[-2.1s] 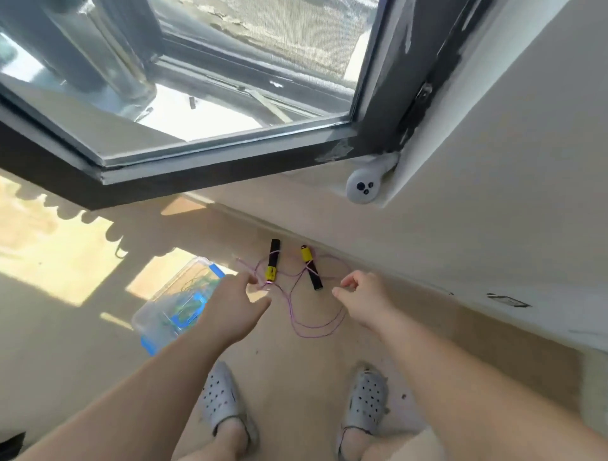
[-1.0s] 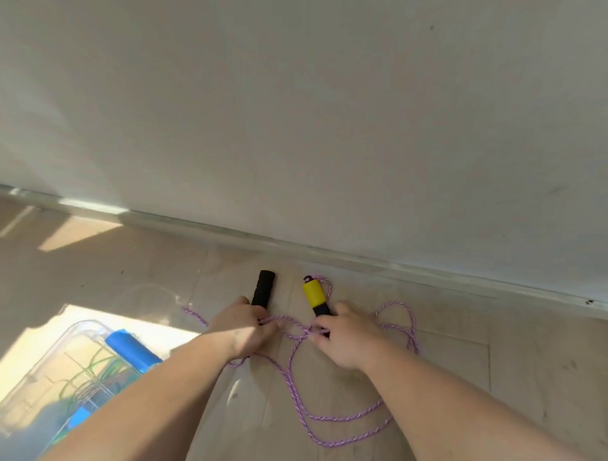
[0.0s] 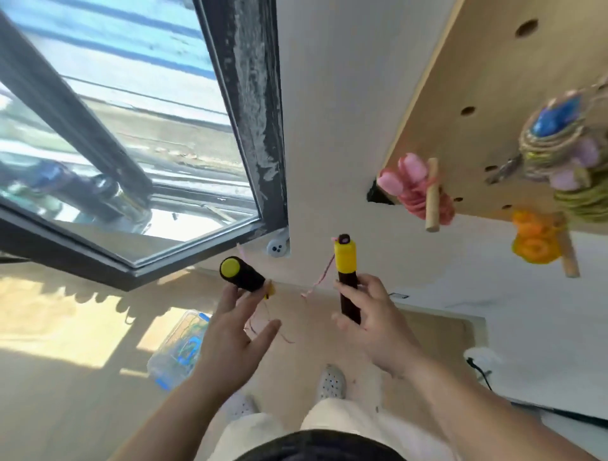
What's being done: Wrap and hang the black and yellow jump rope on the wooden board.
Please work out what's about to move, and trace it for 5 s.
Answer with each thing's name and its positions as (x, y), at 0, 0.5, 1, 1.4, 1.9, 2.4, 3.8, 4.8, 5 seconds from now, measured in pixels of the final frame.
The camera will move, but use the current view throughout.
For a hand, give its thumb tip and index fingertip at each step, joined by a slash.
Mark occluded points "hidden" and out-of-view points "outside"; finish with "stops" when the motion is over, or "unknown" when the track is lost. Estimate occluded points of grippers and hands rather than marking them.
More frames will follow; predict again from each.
black and yellow jump rope with pink cord: (302, 282) (408, 425) outside outside outside outside outside outside outside
left hand: (276, 321)/(270, 284) (364, 411)/(337, 403) outside outside outside outside outside outside outside
right hand: (332, 315)/(328, 283) (429, 459)/(426, 433) outside outside outside outside outside outside outside

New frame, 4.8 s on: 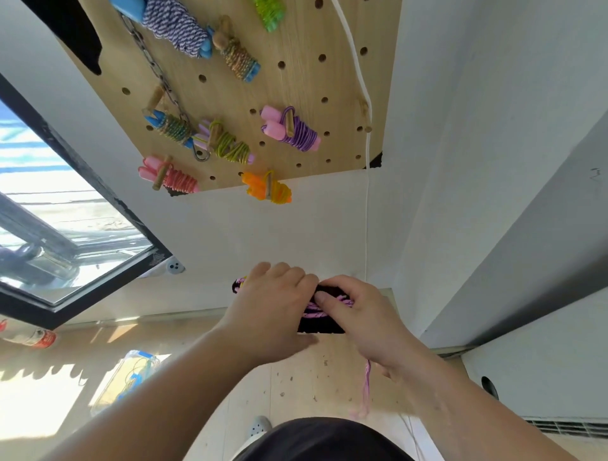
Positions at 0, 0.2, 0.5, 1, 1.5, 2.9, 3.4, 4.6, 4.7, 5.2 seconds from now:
black and yellow jump rope with pink cord: (302, 306) (304, 307) (298, 298) (324, 333) (300, 289) (309, 274) (325, 310) (325, 296) (341, 327) (307, 264)
left hand: (321, 330)/(310, 289) (309, 307)/(310, 287) (291, 302)/(293, 285) (319, 338)/(327, 320) (285, 294)/(289, 282) (310, 296)/(305, 270) (318, 327)/(321, 310) (345, 303)/(346, 303) (357, 356)/(351, 347) (315, 285)/(305, 272)
right hand: (317, 292)/(309, 288) (331, 287)/(319, 283) (354, 295)/(372, 321) (380, 329)/(383, 344) (351, 302)/(370, 321) (361, 298)/(365, 319) (342, 296)/(350, 306) (373, 294)/(377, 313) (370, 301)/(382, 315) (338, 281)/(348, 308)

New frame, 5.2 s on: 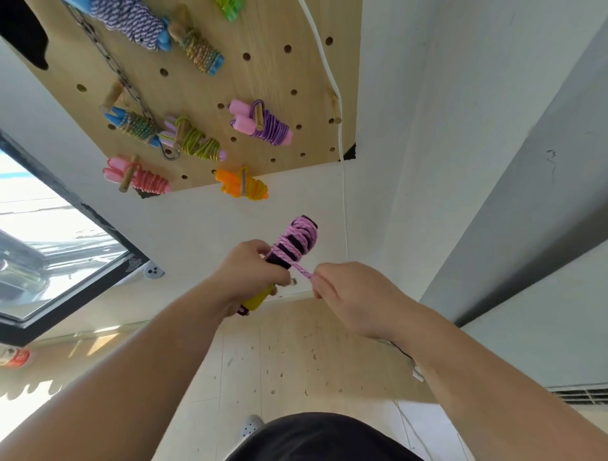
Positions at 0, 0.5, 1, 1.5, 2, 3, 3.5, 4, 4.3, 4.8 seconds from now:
black and yellow jump rope with pink cord: (281, 259) (329, 342) (306, 266) (319, 270) (320, 275) (311, 286) (323, 279) (314, 278) (323, 278) (327, 278)
left hand: (291, 279)/(281, 267) (321, 362)/(330, 338) (307, 269)/(307, 268) (321, 260)/(332, 273) (322, 266)/(333, 279) (316, 269)/(329, 288) (324, 263)/(338, 280) (323, 268)/(328, 273) (332, 282)/(337, 272) (336, 274)/(354, 282)
right hand: (313, 274)/(323, 300) (344, 285)/(356, 298) (326, 272)/(318, 272) (337, 281)/(331, 266) (329, 291)/(334, 273) (325, 287)/(326, 275) (337, 264)/(347, 273) (343, 282)/(322, 275) (340, 272)/(340, 277) (349, 281)/(348, 268)

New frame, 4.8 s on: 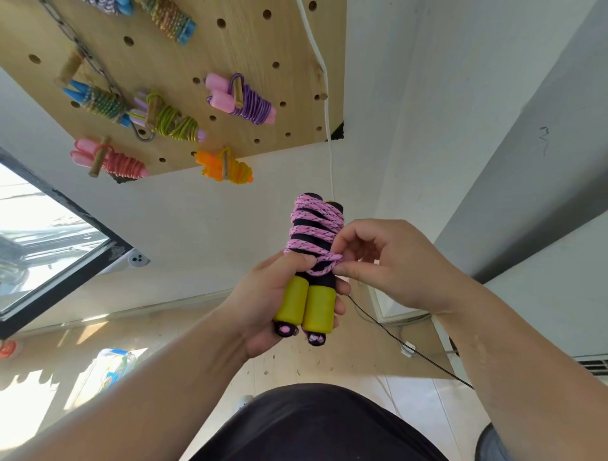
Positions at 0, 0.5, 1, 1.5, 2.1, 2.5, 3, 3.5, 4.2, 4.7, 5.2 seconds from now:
black and yellow jump rope with pink cord: (312, 266) (314, 271) (313, 273) (315, 267) (323, 268) (323, 265) (333, 272) (338, 269) (331, 264) (318, 221) (292, 147)
left hand: (321, 263)/(340, 270) (330, 267)/(345, 274) (322, 264)/(333, 271) (321, 254)/(340, 272) (329, 245)/(357, 274) (333, 247)/(343, 266) (343, 252)/(356, 275) (343, 258)/(356, 263) (335, 260)/(343, 259) (332, 233)/(307, 235) (305, 151)/(286, 157)
right hand: (335, 269)/(333, 255) (339, 267)/(340, 265) (334, 274)/(331, 280) (332, 272)/(340, 265) (343, 267)/(339, 256) (336, 274)/(344, 268) (346, 257)/(357, 264) (354, 258)/(362, 258) (349, 267)/(352, 271) (333, 216)/(333, 224) (304, 134)/(297, 129)

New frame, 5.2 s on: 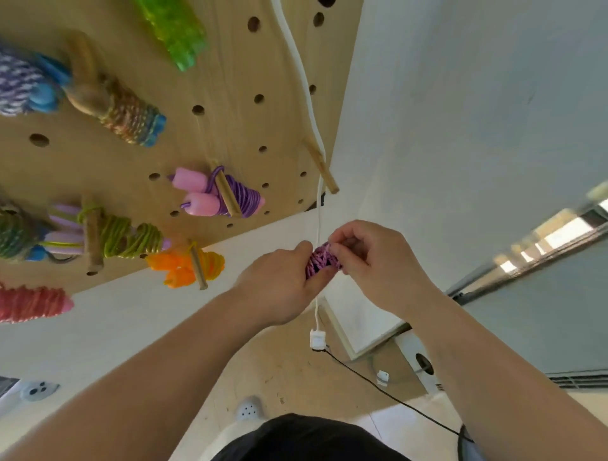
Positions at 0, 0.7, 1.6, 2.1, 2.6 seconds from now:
black and yellow jump rope with pink cord: (318, 263) (324, 221) (316, 215) (313, 197) (316, 197)
left hand: (334, 265)/(305, 269) (346, 190)/(318, 224) (327, 203)/(316, 214) (308, 195)/(281, 182) (312, 217)/(286, 188)
right hand: (333, 247)/(328, 246) (341, 182)/(342, 182) (327, 163)/(328, 171) (327, 162)/(329, 168) (330, 198)/(324, 163)

